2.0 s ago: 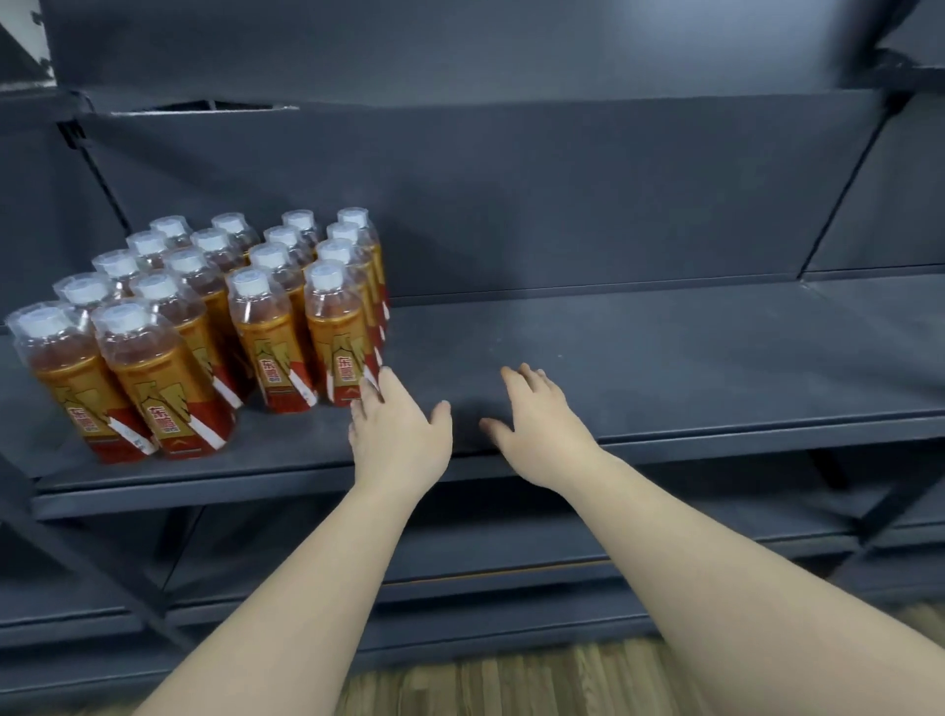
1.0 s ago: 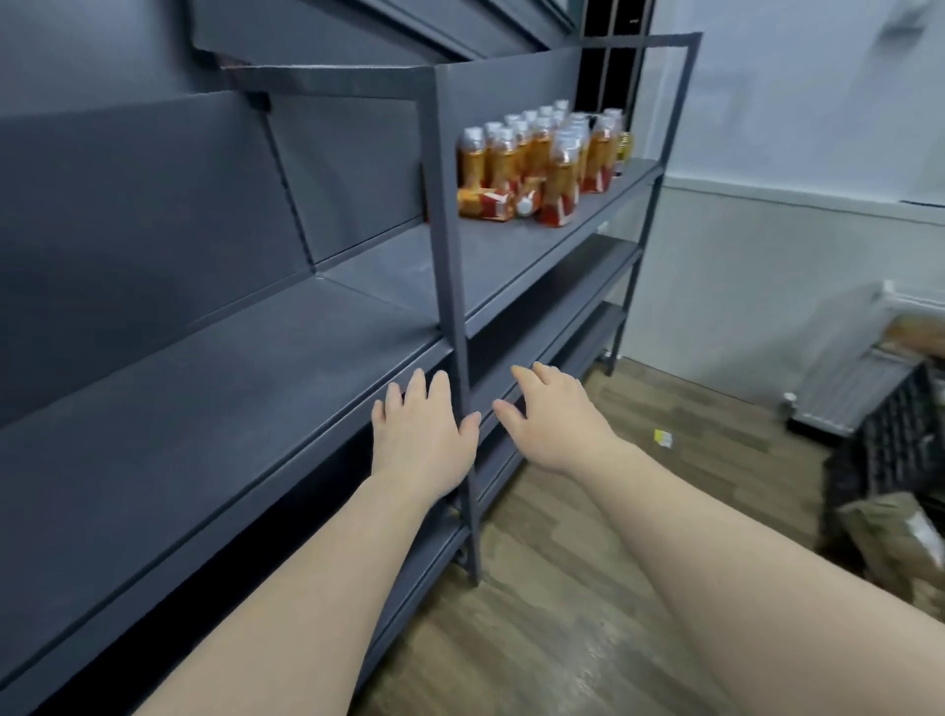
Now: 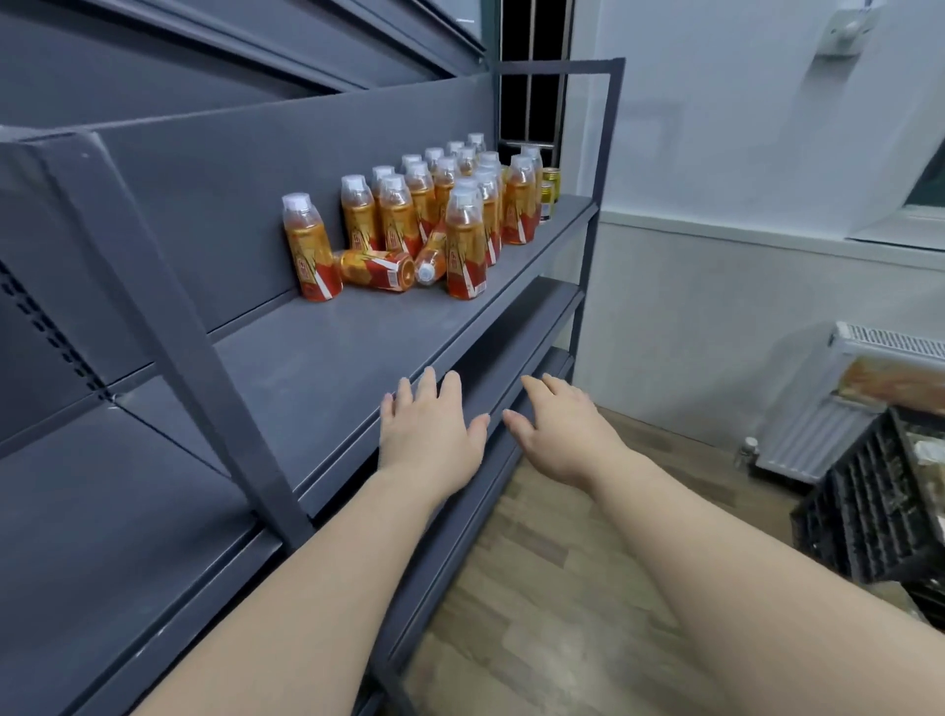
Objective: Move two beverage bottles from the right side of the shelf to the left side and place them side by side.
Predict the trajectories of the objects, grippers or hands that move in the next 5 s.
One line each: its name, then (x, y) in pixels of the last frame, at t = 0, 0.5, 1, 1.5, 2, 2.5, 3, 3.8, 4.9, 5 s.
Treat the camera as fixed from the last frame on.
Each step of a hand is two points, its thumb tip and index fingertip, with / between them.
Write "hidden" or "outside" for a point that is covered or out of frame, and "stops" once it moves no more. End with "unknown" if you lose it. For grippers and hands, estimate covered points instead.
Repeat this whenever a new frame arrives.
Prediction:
orange drink bottle with clear cap: (465, 245) (465, 245) (465, 245) (464, 244) (432, 252) (389, 256) stops
orange drink bottle with clear cap: (312, 248) (312, 248) (312, 248) (312, 248) (312, 248) (312, 248) (311, 239) (322, 251) (339, 267) (345, 267)
left hand: (481, 409)/(448, 371) (466, 330)/(435, 306) (440, 292)/(411, 276) (426, 280)/(391, 266) (402, 283)/(367, 271) (345, 287)/(306, 281) (334, 253)/(275, 250) (342, 250)/(303, 252) (360, 269)/(318, 268) (367, 269)/(321, 268)
right hand: (507, 410)/(527, 376) (493, 331)/(506, 306) (475, 283)/(493, 258) (446, 260)/(472, 236) (418, 269)/(432, 245) (376, 274)/(389, 248) stops

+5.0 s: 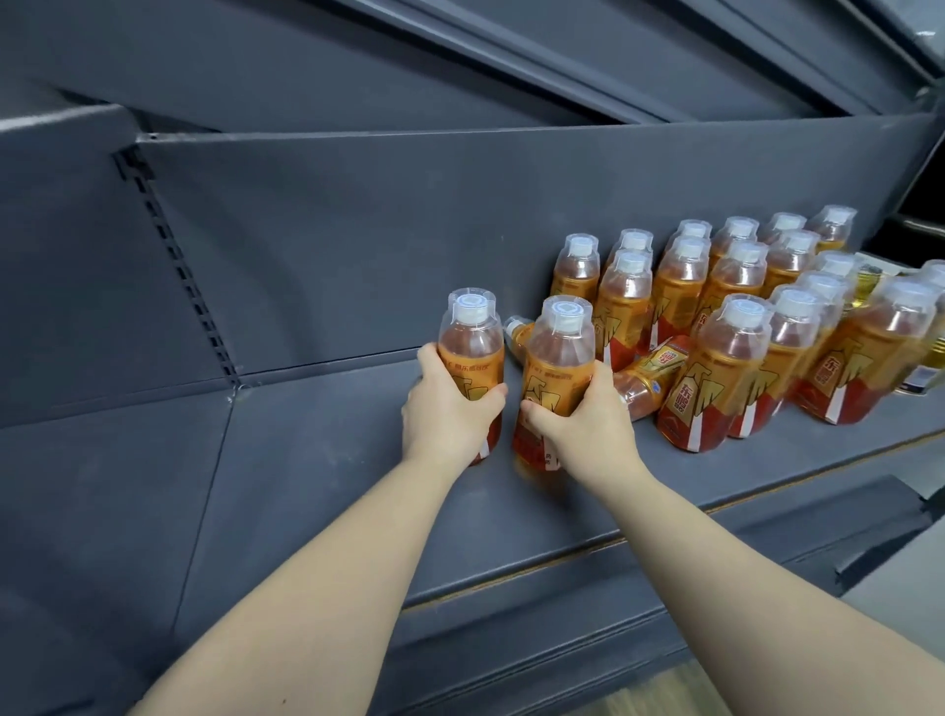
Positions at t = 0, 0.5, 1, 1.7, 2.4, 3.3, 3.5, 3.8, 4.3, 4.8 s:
orange drink bottle with clear cap: (555, 382) (534, 506) outside hidden hidden hidden hidden hidden hidden outside
orange drink bottle with clear cap: (471, 371) (425, 527) outside hidden hidden hidden hidden hidden hidden hidden
left hand: (503, 382)/(448, 356) (472, 526)/(382, 490) outside unknown
right hand: (521, 400)/(565, 364) (494, 538)/(533, 469) outside/(377, 655) unknown

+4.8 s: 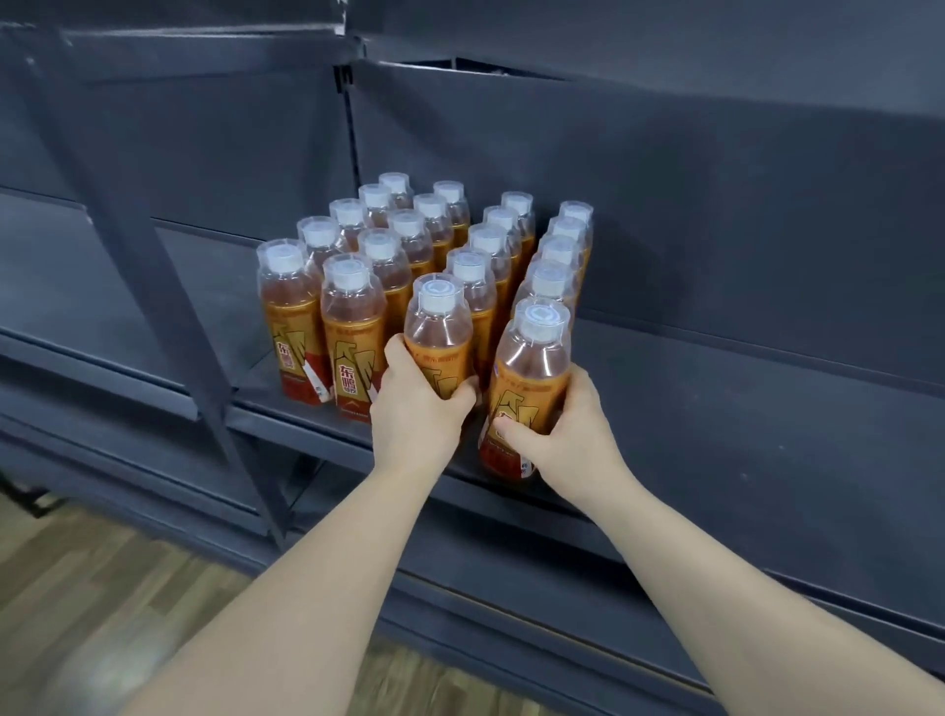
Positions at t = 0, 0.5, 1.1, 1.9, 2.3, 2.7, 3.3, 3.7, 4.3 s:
left hand: (477, 373)/(408, 335) (464, 406)/(402, 337) (469, 405)/(407, 351) (470, 409)/(405, 354) (470, 412)/(411, 357) (471, 413)/(418, 363) (473, 409)/(416, 353) (470, 418)/(411, 348) (462, 463)/(448, 417)
right hand: (494, 417)/(541, 359) (483, 422)/(546, 373) (486, 409)/(549, 373) (488, 414)/(551, 374) (488, 416)/(548, 376) (490, 416)/(549, 379) (489, 418)/(549, 379) (482, 422)/(562, 386) (512, 455)/(584, 418)

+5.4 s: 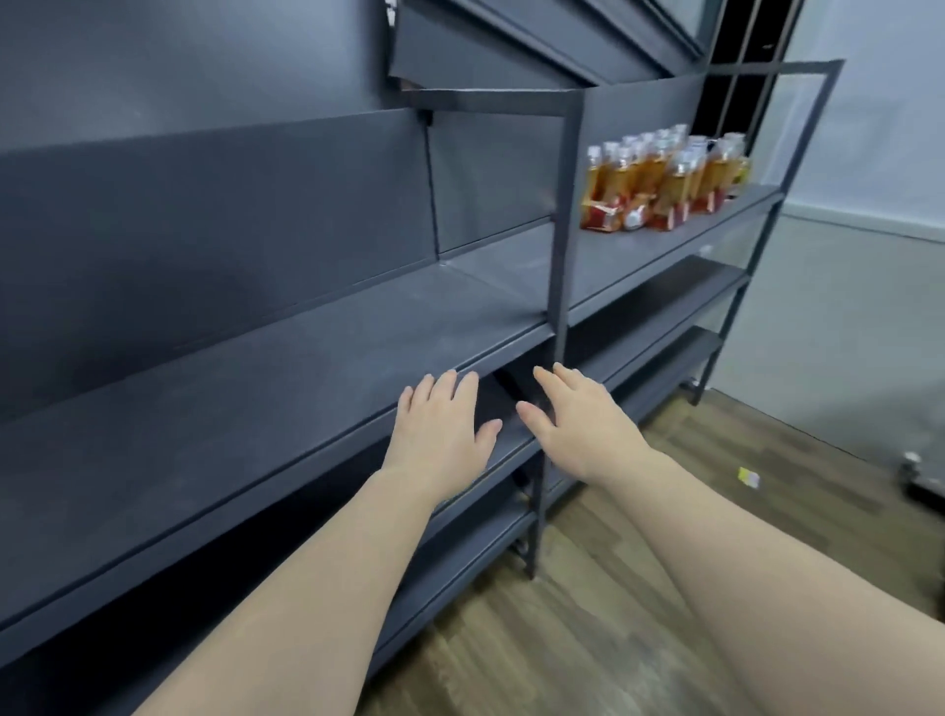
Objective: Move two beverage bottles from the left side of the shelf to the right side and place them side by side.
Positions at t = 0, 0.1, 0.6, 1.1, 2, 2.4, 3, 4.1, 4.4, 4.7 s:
left hand: (495, 416)/(470, 371) (543, 407)/(517, 363) (680, 348)/(659, 313) (699, 287)/(682, 264) (690, 235)/(669, 219) (645, 215)/(623, 203) (636, 208)/(614, 198) (629, 209)/(607, 198) (647, 206)/(630, 191) (655, 213)/(642, 193)
right hand: (522, 399)/(537, 362) (569, 393)/(585, 358) (701, 341)/(720, 321) (720, 290)/(739, 276) (720, 235)/(727, 222) (673, 213)/(681, 198) (665, 202)/(684, 187) (654, 199)/(672, 195) (668, 200)/(686, 193) (673, 199)/(692, 192)

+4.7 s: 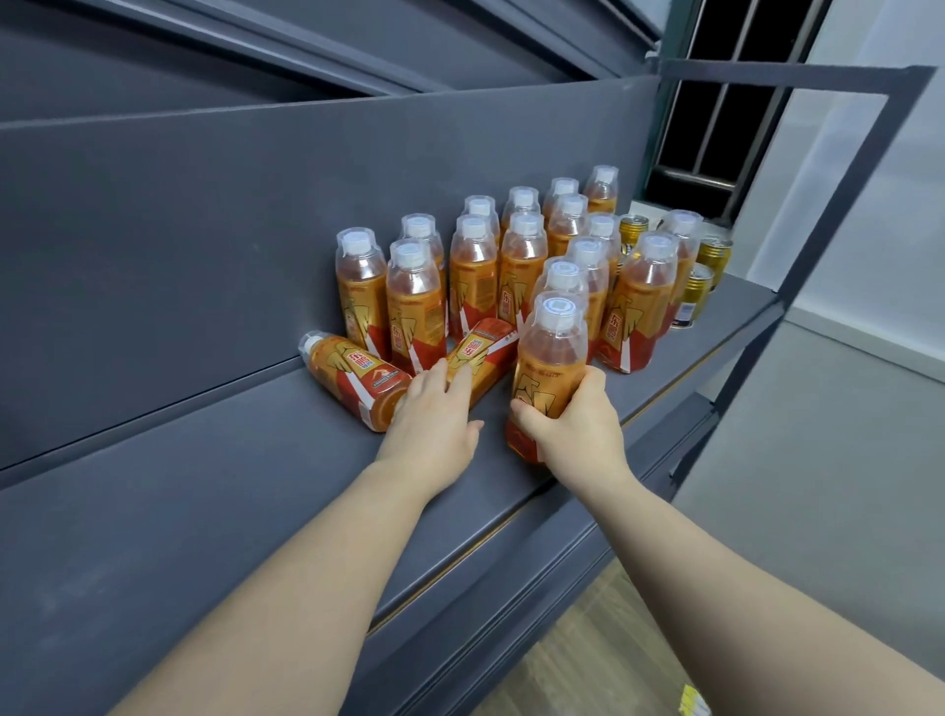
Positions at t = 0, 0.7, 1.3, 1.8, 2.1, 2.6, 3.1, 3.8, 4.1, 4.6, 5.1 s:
orange drink bottle with clear cap: (546, 378) (542, 376) (543, 375) (542, 374) (542, 371) (540, 377) (472, 409) (401, 536) (267, 712) hidden hidden
orange drink bottle with clear cap: (480, 359) (476, 367) (456, 358) (467, 342) (468, 339) (448, 366) (377, 396) (247, 578) outside hidden hidden
left hand: (478, 414)/(462, 355) (469, 414)/(463, 358) (486, 326)/(422, 285) (496, 362)/(441, 310) (499, 375)/(445, 332) (479, 402)/(421, 357) (409, 439)/(344, 392) (324, 634)/(207, 605) outside unknown
right hand: (513, 396)/(564, 377) (508, 396)/(556, 371) (509, 395)/(557, 371) (509, 397)/(554, 370) (507, 395)/(554, 367) (507, 397)/(555, 374) (438, 433)/(489, 401) (365, 593)/(416, 516) outside/(286, 652) unknown

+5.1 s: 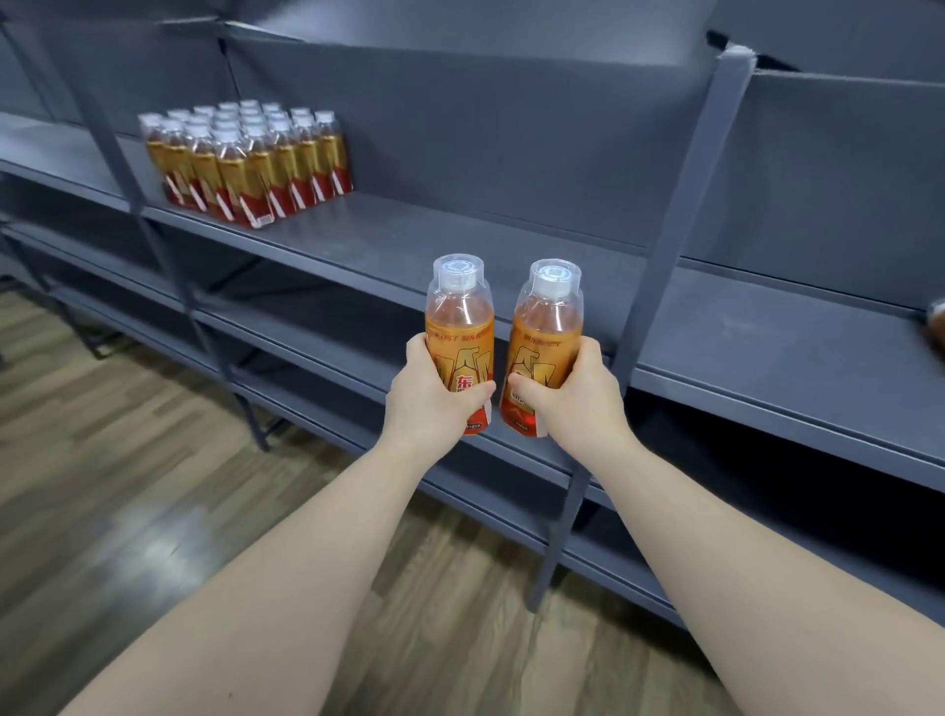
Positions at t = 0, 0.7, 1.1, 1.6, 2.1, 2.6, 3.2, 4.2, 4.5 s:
orange drink bottle with clear cap: (542, 347) (432, 241) (399, 200) (382, 177) (393, 165) (397, 168) stops
orange drink bottle with clear cap: (459, 343) (364, 252) (335, 203) (328, 178) (349, 164) (367, 164) stops
left hand: (492, 377)/(440, 333) (395, 273)/(352, 249) (358, 223)/(324, 201) (346, 196)/(321, 178) (362, 181)/(344, 164) (374, 180)/(363, 165) (374, 177)/(354, 160) stops
right hand: (511, 369)/(553, 340) (411, 259)/(441, 238) (378, 212)/(408, 199) (365, 187)/(392, 177) (377, 173)/(401, 164) (380, 175)/(405, 167) (374, 181)/(409, 173) (380, 181)/(413, 174) (382, 182)/(413, 174)

